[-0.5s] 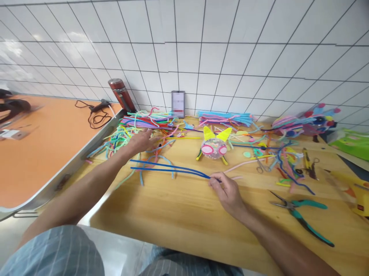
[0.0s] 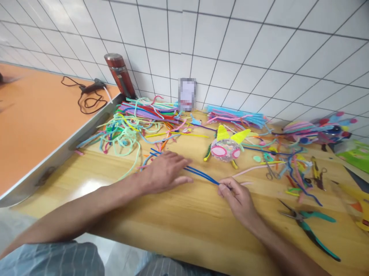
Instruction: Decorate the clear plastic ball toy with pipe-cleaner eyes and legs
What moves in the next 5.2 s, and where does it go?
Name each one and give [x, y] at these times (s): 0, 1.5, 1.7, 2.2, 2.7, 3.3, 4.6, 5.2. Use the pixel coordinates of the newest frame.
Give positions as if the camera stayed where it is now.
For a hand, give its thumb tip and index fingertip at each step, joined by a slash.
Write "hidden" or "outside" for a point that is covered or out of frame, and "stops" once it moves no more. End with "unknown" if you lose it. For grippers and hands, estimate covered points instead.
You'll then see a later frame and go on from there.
dark blue pipe cleaner: [191, 171] [226, 195] [222, 192] [238, 185] [250, 189] [245, 191] [246, 197] [244, 197]
dark blue pipe cleaner: [191, 168] [212, 185] [215, 187] [229, 197] [208, 189] stops
left hand: [187, 171]/[187, 162] [195, 183]/[190, 187] [202, 186]/[195, 189] [216, 191]/[204, 194] [215, 197]/[201, 198] [210, 199]/[204, 204] [207, 198]/[206, 202] [206, 199]/[205, 203]
right hand: [220, 184]/[219, 189] [237, 186]/[232, 183] [227, 194]/[223, 182] [239, 190]/[234, 183] [220, 191]/[220, 189] [218, 198]/[214, 197] [214, 198]/[213, 200] [211, 200]/[209, 200]

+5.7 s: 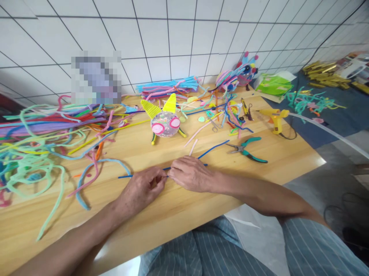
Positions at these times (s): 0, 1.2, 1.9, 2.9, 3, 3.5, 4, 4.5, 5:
dark blue pipe cleaner: [199, 158] [200, 161] [205, 164] [220, 123] [224, 124] [217, 119] [213, 117] [209, 116] hidden
left hand: [162, 178]/[165, 181] [161, 176]/[162, 181] [158, 174]/[158, 182] [147, 127]/[144, 124] [149, 127]/[143, 124] [158, 131]/[146, 135] [156, 107]/[141, 118] [154, 133]/[148, 139] [151, 102]/[146, 118]
right hand: [170, 174]/[173, 176] [166, 174]/[171, 176] [164, 173]/[170, 176] [161, 111]/[157, 117] [164, 112]/[156, 118] [158, 119]/[155, 127] [155, 116]/[153, 120] [160, 127]/[157, 127] [161, 115]/[164, 124]

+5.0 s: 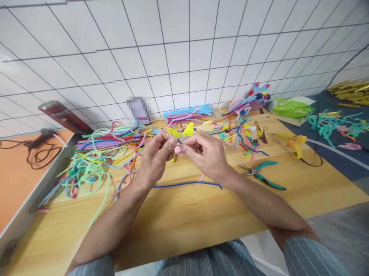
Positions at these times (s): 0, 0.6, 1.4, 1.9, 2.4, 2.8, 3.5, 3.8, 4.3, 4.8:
dark blue pipe cleaner: hidden hidden hidden [201, 169] [209, 164] [214, 167] [211, 169] [209, 172] stops
left hand: [178, 138]/[172, 145] [178, 151]/[173, 155] [183, 149]/[177, 148] [182, 141]/[177, 145] [185, 149]/[178, 153] [188, 152]/[184, 154] [188, 150]/[186, 151] [188, 152]/[187, 153] [189, 153]/[188, 156] [191, 153]/[187, 158]
right hand: [183, 144]/[185, 150] [184, 148]/[184, 153] [186, 147]/[186, 151] [183, 146]/[184, 151] [190, 146]/[182, 149] stops

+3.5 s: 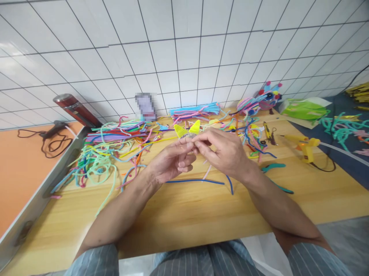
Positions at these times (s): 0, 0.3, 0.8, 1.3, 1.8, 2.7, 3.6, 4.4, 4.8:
dark blue pipe cleaner: [218, 166] [216, 169] [216, 169] [216, 172] [213, 178] [213, 183] [203, 187] [204, 187] [203, 192]
left hand: [197, 146]/[193, 148] [196, 148]/[194, 149] [198, 148]/[195, 152] [199, 149]/[194, 154] [197, 148]/[196, 155] [197, 145]/[190, 154] [199, 144]/[189, 155] [195, 141]/[185, 152] [191, 147]/[183, 155]
right hand: [198, 141]/[192, 146] [197, 143]/[189, 146] [197, 141]/[195, 147] [198, 142]/[196, 148] [196, 141]/[197, 149] [196, 146]/[195, 148] [199, 146]/[198, 150] [195, 145]/[195, 149] [194, 149]/[194, 155]

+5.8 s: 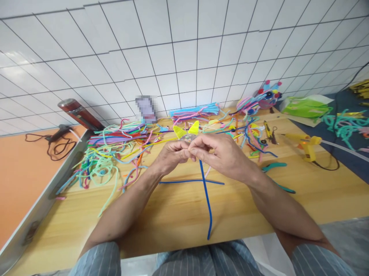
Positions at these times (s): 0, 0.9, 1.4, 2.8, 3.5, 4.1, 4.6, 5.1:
dark blue pipe cleaner: [206, 192] [205, 187] [204, 186] [201, 179] [205, 190] [208, 199] [205, 208] [189, 212]
left hand: [193, 152]/[189, 159] [195, 152]/[194, 156] [193, 147]/[195, 158] [202, 156]/[194, 166] [186, 163]/[182, 163] [179, 173]/[173, 176] [175, 175]/[177, 176] [175, 173]/[175, 177]
right hand: [193, 149]/[194, 156] [194, 143]/[197, 148] [194, 142]/[194, 147] [194, 137]/[193, 136] [192, 161]/[193, 163] [180, 173]/[185, 176] [180, 179]/[185, 179] [175, 175]/[180, 178]

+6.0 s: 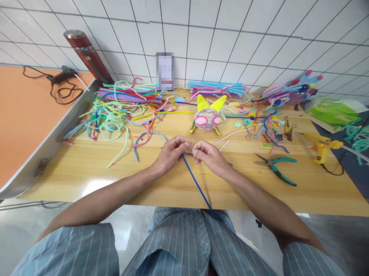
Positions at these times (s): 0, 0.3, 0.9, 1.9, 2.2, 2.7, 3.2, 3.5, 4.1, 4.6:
dark blue pipe cleaner: [196, 184] [196, 195] [207, 181] [229, 175] [204, 178] [206, 179] [203, 181] [196, 181] [200, 183] [207, 184]
left hand: [195, 145]/[189, 146] [190, 143]/[186, 143] [184, 141]/[182, 150] [188, 152]/[184, 158] [186, 145]/[181, 152] [189, 148]/[184, 153] [190, 149]/[185, 154] [187, 143]/[184, 154] [190, 149]/[185, 154] [190, 151]/[186, 154]
right hand: [192, 153]/[195, 155] [187, 164]/[189, 167] [187, 168]/[188, 169] [196, 157]/[197, 158] [185, 154]/[191, 157] [190, 155]/[194, 157] [187, 155]/[193, 158] [185, 153]/[191, 158] [185, 156]/[193, 159] [187, 155]/[194, 158]

